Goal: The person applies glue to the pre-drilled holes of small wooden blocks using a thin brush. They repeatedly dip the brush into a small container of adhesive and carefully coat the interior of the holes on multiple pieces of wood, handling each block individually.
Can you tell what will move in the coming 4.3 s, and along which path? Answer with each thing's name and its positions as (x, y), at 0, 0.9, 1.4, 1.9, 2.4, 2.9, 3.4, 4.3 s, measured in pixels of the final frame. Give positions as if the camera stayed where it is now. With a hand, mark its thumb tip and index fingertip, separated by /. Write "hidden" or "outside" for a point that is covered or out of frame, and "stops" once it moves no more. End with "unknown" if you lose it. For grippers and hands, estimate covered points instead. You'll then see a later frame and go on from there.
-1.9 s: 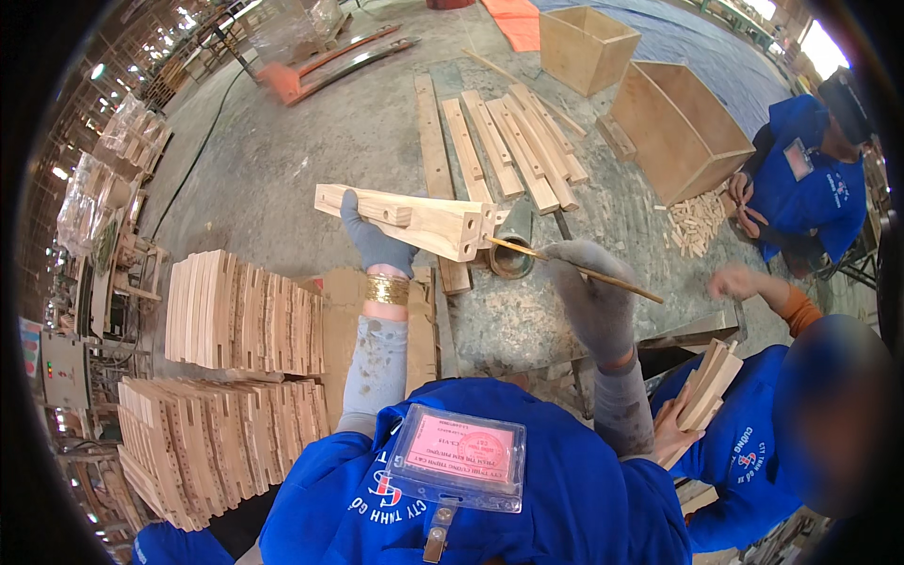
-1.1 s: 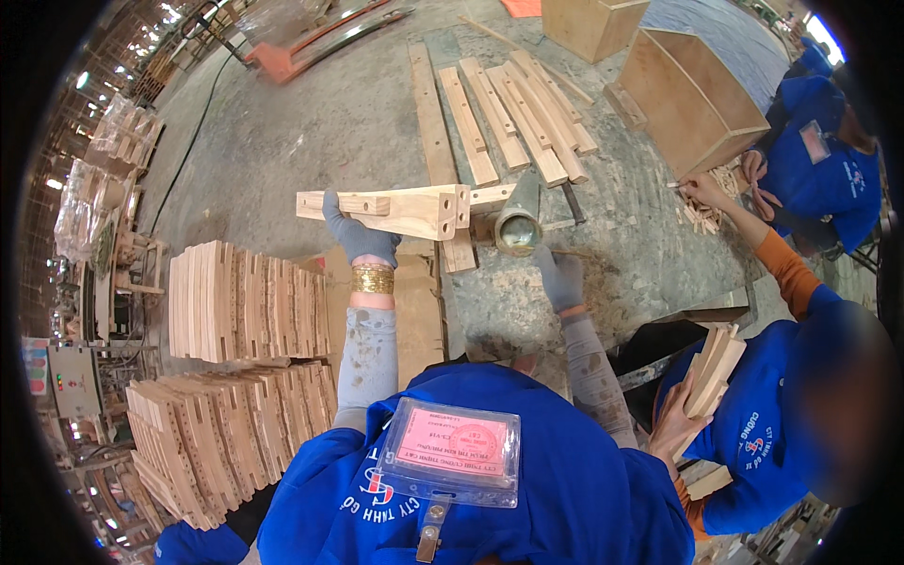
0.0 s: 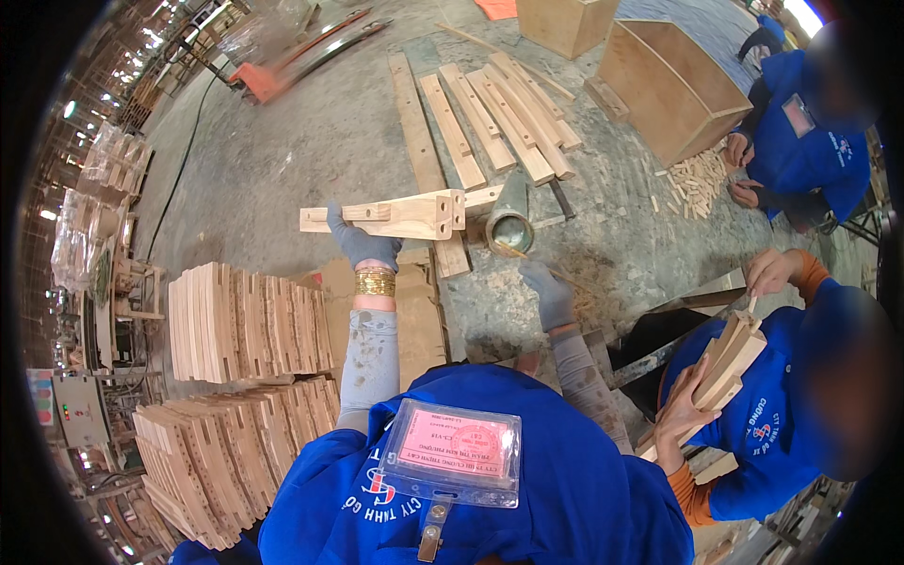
thin wooden glue stick: (544, 268) (572, 217) (552, 211) (559, 201) (570, 201) (549, 241) (559, 251) (577, 258)
pair of drilled wooden legs: (387, 216) (396, 218) (364, 238) (380, 234) (367, 243) (376, 232) (369, 241) (394, 227)
left hand: (331, 202)/(358, 195) (343, 203)/(370, 195) (311, 226)/(334, 218) (325, 221)/(350, 212) (315, 229)/(337, 221) (321, 222)/(343, 212) (312, 232)/(338, 219) (335, 213)/(362, 201)
right hand: (536, 267)/(529, 259) (571, 212)/(562, 210) (548, 214)/(546, 206) (555, 198)/(549, 198) (566, 196)/(563, 197) (535, 241)/(533, 238) (545, 250)/(543, 243) (560, 258)/(562, 247)

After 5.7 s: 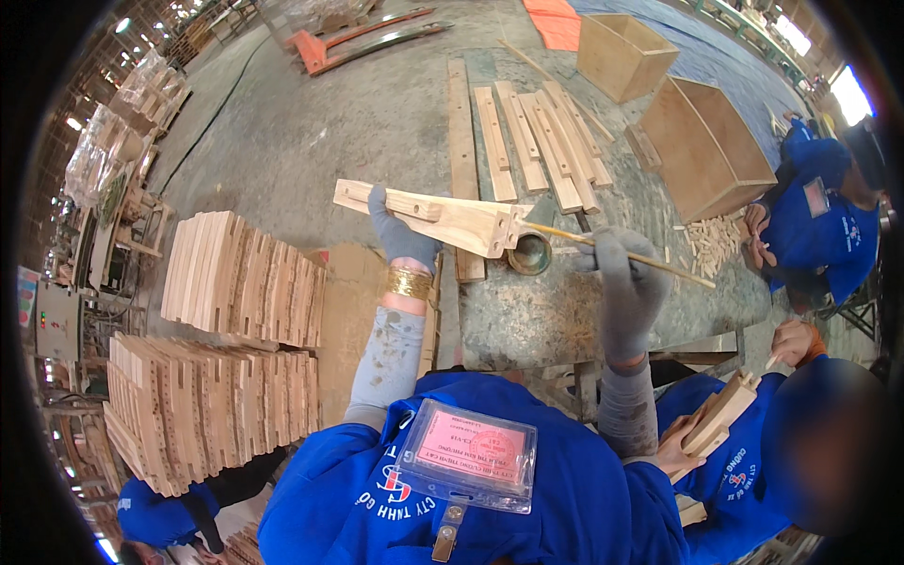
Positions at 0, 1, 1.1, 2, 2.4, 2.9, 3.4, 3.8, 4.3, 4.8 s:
thin wooden glue stick: (617, 253) (572, 224) (573, 223) (565, 268) (588, 253) (601, 264) (600, 253) (597, 272) (585, 281) (588, 279)
pair of drilled wooden legs: (431, 218) (376, 246) (375, 247) (394, 241) (410, 237) (432, 227) (427, 223) (427, 215) (425, 209) (424, 205)
left hand: (376, 190)/(403, 185) (323, 226)/(343, 222) (324, 225)/(345, 221) (337, 221)/(358, 214) (357, 213)/(382, 207) (379, 200)/(408, 193) (374, 195)/(405, 189) (371, 186)/(405, 181) (369, 180)/(400, 176) (370, 176)/(400, 172)
right hand: (606, 241)/(597, 239) (572, 224)/(568, 222) (569, 227)/(567, 222) (555, 265)/(551, 263) (592, 260)/(580, 254) (572, 266)/(567, 263) (581, 252)/(577, 249) (567, 269)/(571, 261) (548, 269)/(554, 260) (550, 268)/(556, 257)

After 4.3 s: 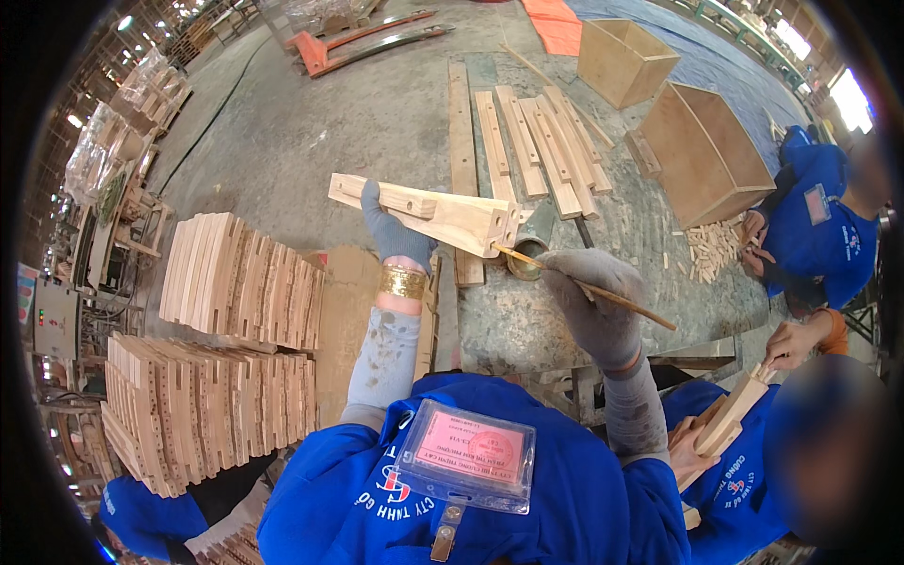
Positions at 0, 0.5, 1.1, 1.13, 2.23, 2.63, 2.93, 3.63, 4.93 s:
thin wooden glue stick: (586, 285) (588, 283) (567, 320) (567, 324) (685, 386) (689, 410) (638, 348) (594, 208) (588, 108)
pair of drilled wooden legs: (427, 213) (426, 209) (426, 202) (426, 202) (643, 232) (661, 245) (641, 236) stops
pair of drilled wooden legs: (558, 155) (558, 155) (558, 155) (558, 155) (558, 155) (558, 155) (558, 155) (558, 155) (562, 135)
left hand: (371, 184)/(401, 180) (372, 180)/(401, 176) (370, 169)/(409, 157) (370, 169)/(411, 157) (654, 210)/(651, 221) (677, 235)/(656, 223) (613, 216)/(622, 200) (555, 207)/(567, 205) (566, 112)/(556, 75)
right hand: (550, 273)/(555, 265) (551, 272)/(557, 261) (550, 319)/(552, 315) (552, 325)/(555, 320) (674, 386)/(682, 376) (683, 402)/(688, 390) (639, 313)/(647, 299) (581, 216)/(581, 204) (563, 95)/(577, 73)

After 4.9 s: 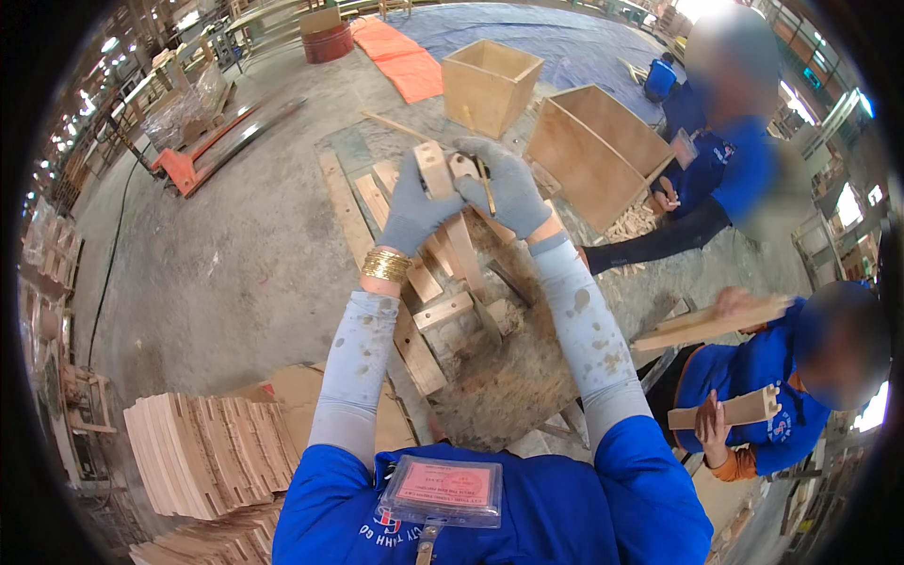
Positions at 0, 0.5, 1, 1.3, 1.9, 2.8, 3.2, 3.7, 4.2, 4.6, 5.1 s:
thin wooden glue stick: (486, 185) (485, 176) (536, 276) (476, 256) (452, 280) (428, 304) (427, 299) (426, 292) (458, 286) (495, 279) (554, 359)
pair of drilled wooden legs: (460, 212) (450, 203) (434, 275) (355, 400) (340, 475) (398, 446) (408, 447) (415, 444) (414, 446) (438, 421) (477, 377)
small gray-green glue container: (494, 319) (494, 319) (494, 319) (494, 319) (474, 328) (467, 346) (470, 350) (457, 351) (456, 357) (496, 367) (496, 367)
left hand: (463, 196)/(436, 152) (462, 200)/(430, 153) (487, 270)/(425, 173) (342, 448)/(259, 393) (334, 525)/(252, 497) (419, 478)/(329, 456) (428, 477)/(340, 456) (434, 470)/(351, 449) (436, 470)/(353, 451) (488, 442)/(402, 420) (537, 410)/(467, 346)
right hand: (455, 181)/(461, 146) (464, 168)/(470, 125) (511, 293)/(498, 172) (463, 264)/(465, 248) (453, 318)/(456, 311) (442, 315)/(436, 299) (432, 325)/(425, 303) (431, 337)/(424, 314) (431, 311)/(425, 301) (476, 284)/(466, 265) (537, 387)/(525, 357)

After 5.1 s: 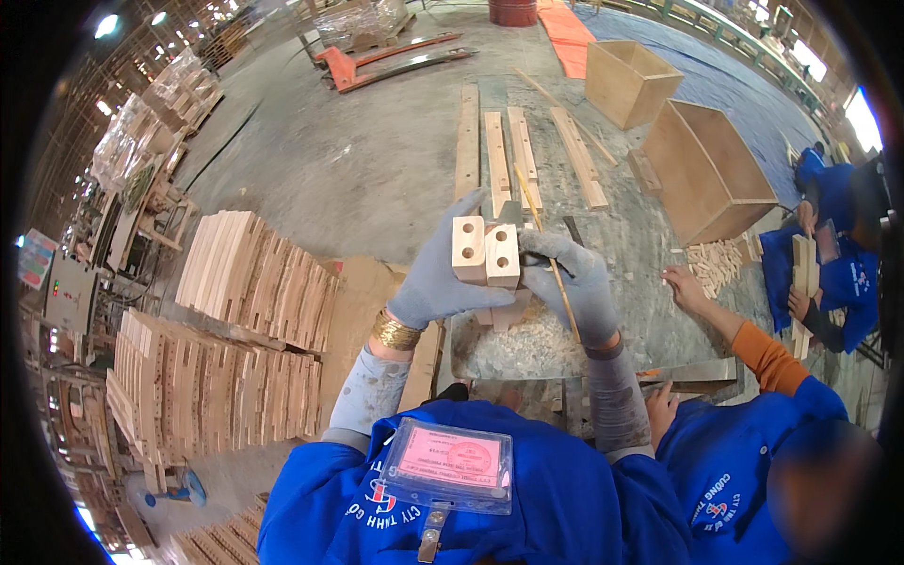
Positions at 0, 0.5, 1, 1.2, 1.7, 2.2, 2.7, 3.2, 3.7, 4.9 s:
thin wooden glue stick: (548, 254) (556, 260) (539, 267) (538, 275) (531, 289) (536, 285) (540, 281) (552, 244) (547, 241) (592, 196)
pair of drilled wooden legs: (489, 266) (439, 288) (423, 321) (423, 323) (423, 320) (425, 322) (428, 320) (429, 320) (422, 314) (464, 276)
left hand: (512, 294)/(481, 206) (462, 308)/(430, 258) (449, 346)/(428, 292) (446, 348)/(427, 296) (447, 345)/(426, 293) (447, 347)/(419, 290) (451, 346)/(430, 292) (449, 344)/(430, 291) (443, 342)/(418, 284) (492, 306)/(466, 251)
right hand: (522, 272)/(523, 237) (540, 257)/(538, 258) (524, 258)/(522, 273) (527, 268)/(523, 276) (531, 287)/(525, 280) (545, 282)/(534, 280) (545, 269)/(536, 273) (556, 237)/(547, 239) (545, 238)/(541, 232) (594, 196)/(588, 194)

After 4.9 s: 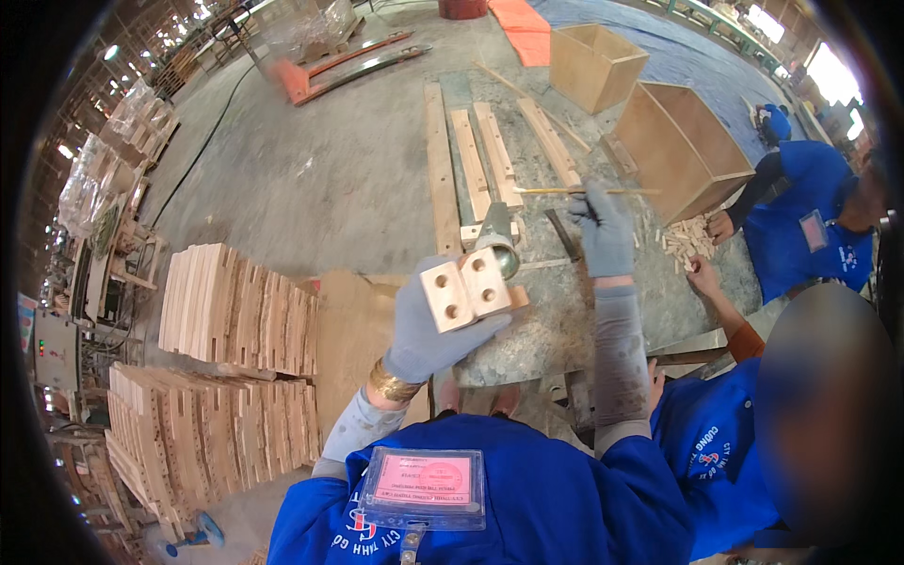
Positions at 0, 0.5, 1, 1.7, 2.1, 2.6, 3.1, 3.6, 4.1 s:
thin wooden glue stick: (586, 191) (659, 170) (619, 168) (672, 159) (635, 174) (630, 171) (624, 184) (522, 250) (527, 272)
pair of drilled wooden legs: (470, 292) (538, 274) (540, 270) (544, 265) (545, 260) (545, 256) (470, 275) (434, 296) (434, 304)
left hand: (504, 321)/(469, 266) (556, 306)/(534, 252) (556, 304)/(531, 249) (560, 302)/(535, 246) (561, 297)/(533, 237) (562, 293)/(536, 233) (504, 305)/(473, 250) (466, 319)/(431, 267) (463, 325)/(425, 272)
right hand: (590, 191)/(581, 189) (611, 182)/(624, 195) (572, 197)/(606, 211) (631, 164)/(638, 181) (596, 204)/(613, 208) (592, 223)/(584, 209) (597, 192)/(594, 195) (509, 251)/(517, 259) (522, 257)/(516, 262)

